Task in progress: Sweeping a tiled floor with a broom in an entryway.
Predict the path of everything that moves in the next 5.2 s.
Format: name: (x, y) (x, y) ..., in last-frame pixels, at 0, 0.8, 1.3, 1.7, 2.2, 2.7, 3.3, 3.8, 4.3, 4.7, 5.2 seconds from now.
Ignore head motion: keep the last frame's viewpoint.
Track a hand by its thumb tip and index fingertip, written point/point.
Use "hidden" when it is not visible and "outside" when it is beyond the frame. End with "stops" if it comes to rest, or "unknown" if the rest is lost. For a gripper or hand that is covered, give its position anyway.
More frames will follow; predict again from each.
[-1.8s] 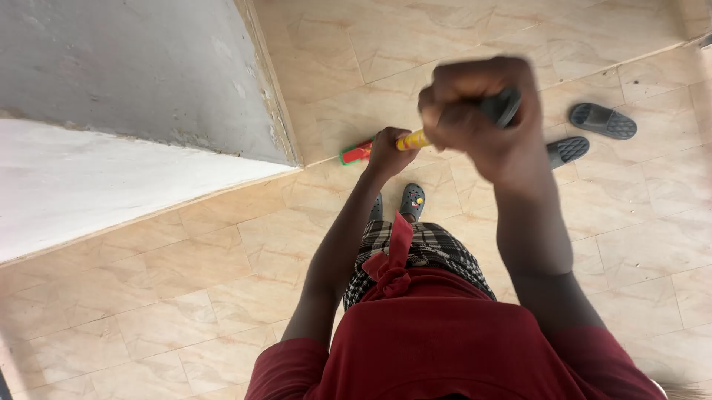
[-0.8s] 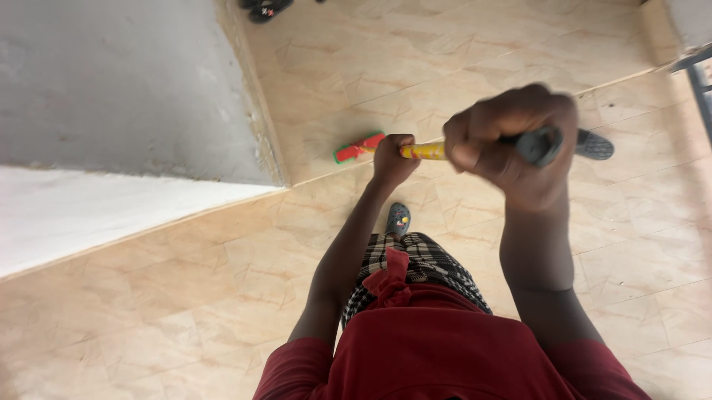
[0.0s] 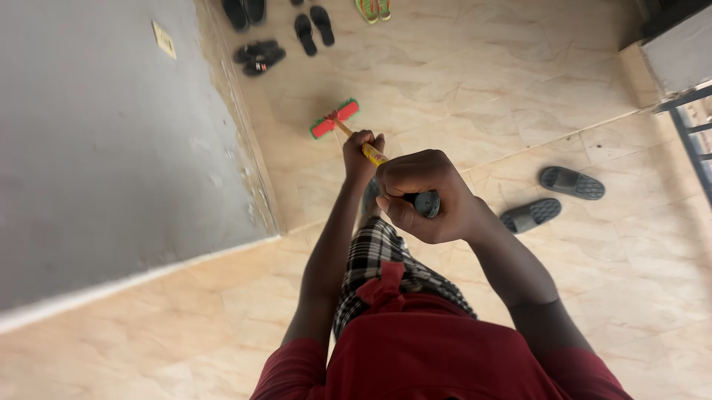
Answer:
broom with yellow handle and red-green head: (367, 150) outside outside outside outside outside outside outside outside outside outside
left hand: (383, 136)/(367, 148) outside outside outside outside outside outside outside outside outside outside
right hand: (390, 202)/(420, 199) outside outside outside outside outside outside outside outside outside outside

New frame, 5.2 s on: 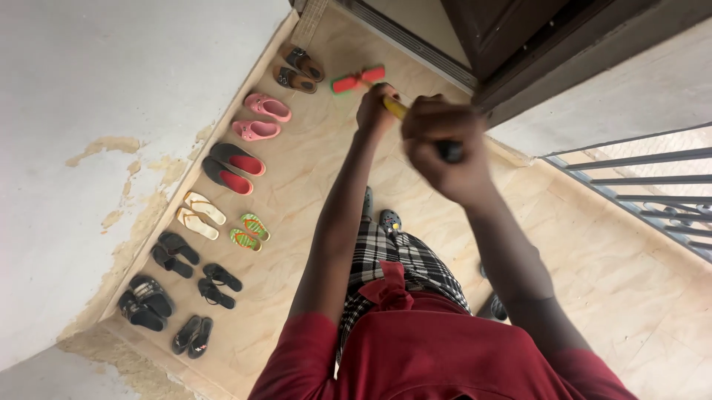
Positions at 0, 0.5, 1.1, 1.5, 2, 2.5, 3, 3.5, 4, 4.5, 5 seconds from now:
broom with yellow handle and red-green head: (389, 104) (407, 108) (376, 51) (417, 91) (434, 42) (410, 87) (381, 66) (407, 131) (381, 122) (420, 171) (347, 165)
left hand: (400, 98)/(393, 97) (417, 120)/(412, 121) (397, 61)/(381, 48) (430, 118)/(419, 120) (448, 62)/(437, 54) (432, 119)/(424, 119) (408, 75)/(392, 78) (422, 139)/(416, 140) (389, 102)/(382, 112) (411, 147)/(406, 156) (346, 137)/(346, 143)
right hand: (412, 145)/(422, 150) (440, 68)/(444, 94) (376, 85)/(394, 87) (457, 35)/(476, 71) (441, 47)/(447, 53) (408, 8)/(424, 30) (353, 90)/(363, 89) (430, 97)/(443, 119) (403, 172)/(420, 172) (493, 172)/(522, 196) (372, 219)/(388, 219)

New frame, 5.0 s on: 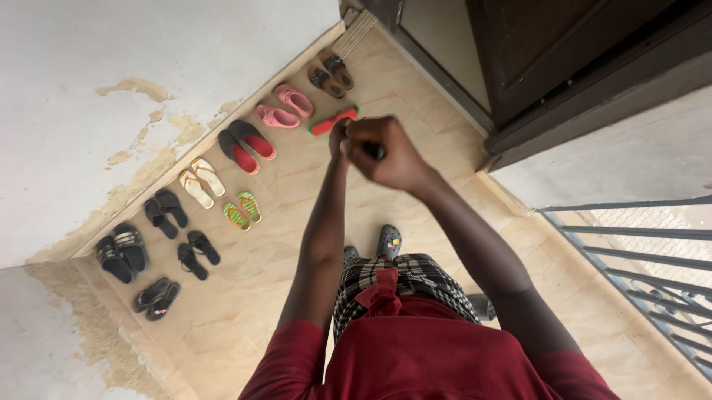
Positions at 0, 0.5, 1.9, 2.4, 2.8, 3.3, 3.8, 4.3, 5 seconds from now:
broom with yellow handle and red-green head: (346, 131) (350, 186) (259, 210) (275, 232) (253, 231) (262, 273) (264, 279) (314, 278) (436, 279)
left hand: (355, 121)/(354, 128) (364, 177)/(360, 181) (287, 192)/(281, 200) (313, 215)/(308, 220) (274, 204)/(271, 217) (290, 233)/(283, 246) (289, 237)/(283, 238) (350, 249)/(343, 241) (458, 266)/(456, 251)
right hand: (349, 153)/(363, 158) (352, 149)/(367, 172) (212, 251)/(229, 252) (195, 272)/(193, 280) (201, 301)/(214, 301) (186, 376)/(222, 382) (212, 391)/(228, 391) outside/(269, 395) outside/(467, 374)

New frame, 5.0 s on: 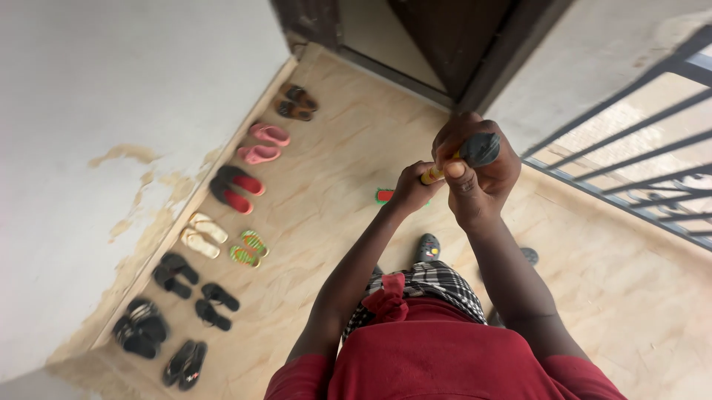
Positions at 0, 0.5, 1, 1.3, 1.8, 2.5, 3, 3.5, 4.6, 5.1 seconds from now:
broom with yellow handle and red-green head: (427, 178) (556, 133) (609, 64) (618, 27) outside outside (496, 130) stops
left hand: (447, 181)/(442, 171) (552, 147)/(544, 149) (593, 100)/(575, 106) (605, 69)/(580, 84) (621, 14)/(615, 1) outside outside (556, 24)/(550, 13) (364, 172)/(353, 166) (274, 241)/(262, 239)
right hand: (451, 171)/(450, 153) (679, 67)/(655, 71) outside outside outside outside outside (575, 16)/(582, 5) (374, 168)/(367, 153) (284, 239)/(273, 227)

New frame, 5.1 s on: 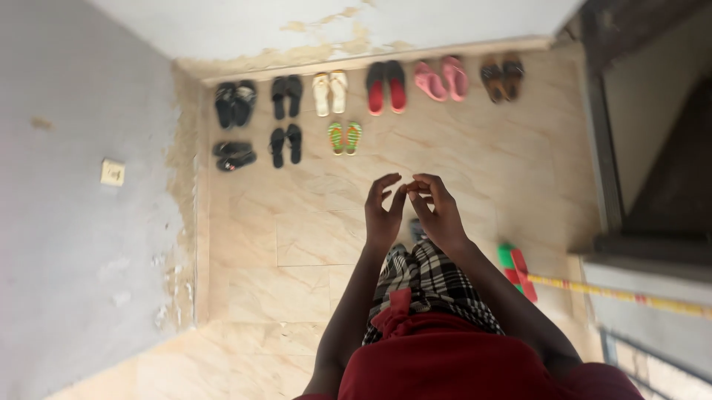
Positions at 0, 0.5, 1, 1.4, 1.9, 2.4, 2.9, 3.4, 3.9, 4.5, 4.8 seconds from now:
left hand: (403, 188)/(397, 176) (328, 157)/(320, 150) (225, 155)/(219, 152) (160, 158)/(156, 155) (110, 128)/(107, 127) (58, 118)/(57, 119) (42, 116)/(44, 115) (109, 119)/(106, 116) (167, 133)/(163, 131) (213, 154)/(210, 156) (232, 162)/(230, 168)
right hand: (412, 195)/(416, 179) (338, 158)/(336, 142) (239, 158)/(235, 145) (165, 155)/(158, 142) (103, 125)/(94, 114) (53, 113)/(50, 102) (59, 115)/(60, 105) (113, 118)/(113, 112) (183, 120)/(179, 117) (212, 142)/(210, 140) (229, 146)/(226, 143)

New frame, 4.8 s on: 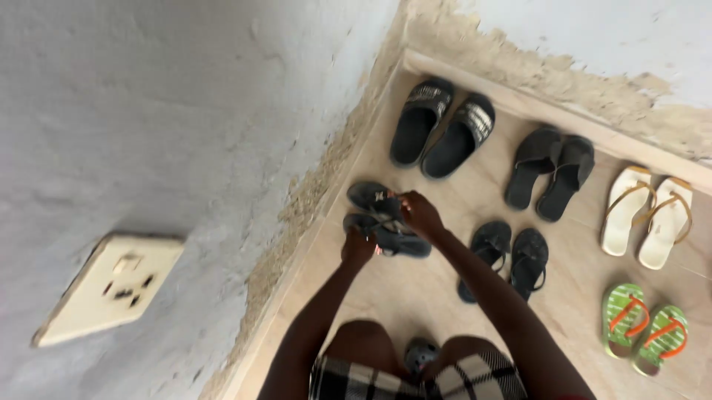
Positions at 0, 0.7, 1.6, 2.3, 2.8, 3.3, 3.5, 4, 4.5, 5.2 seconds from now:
black flip-flop with flower ornament (left foot): (386, 238) (382, 247) (375, 215) (380, 206) stops
black flip-flop with flower ornament (right foot): (386, 207) (397, 222) (409, 222) (418, 212) stops
left hand: (375, 230)/(361, 231) (379, 241)/(368, 232) (380, 204)/(382, 189) (393, 213)/(383, 195) (465, 212)/(445, 180) unknown
right hand: (403, 209)/(399, 199) (406, 216)/(403, 207) (419, 227)/(422, 219) (418, 220)/(416, 210) (501, 212)/(487, 188) unknown

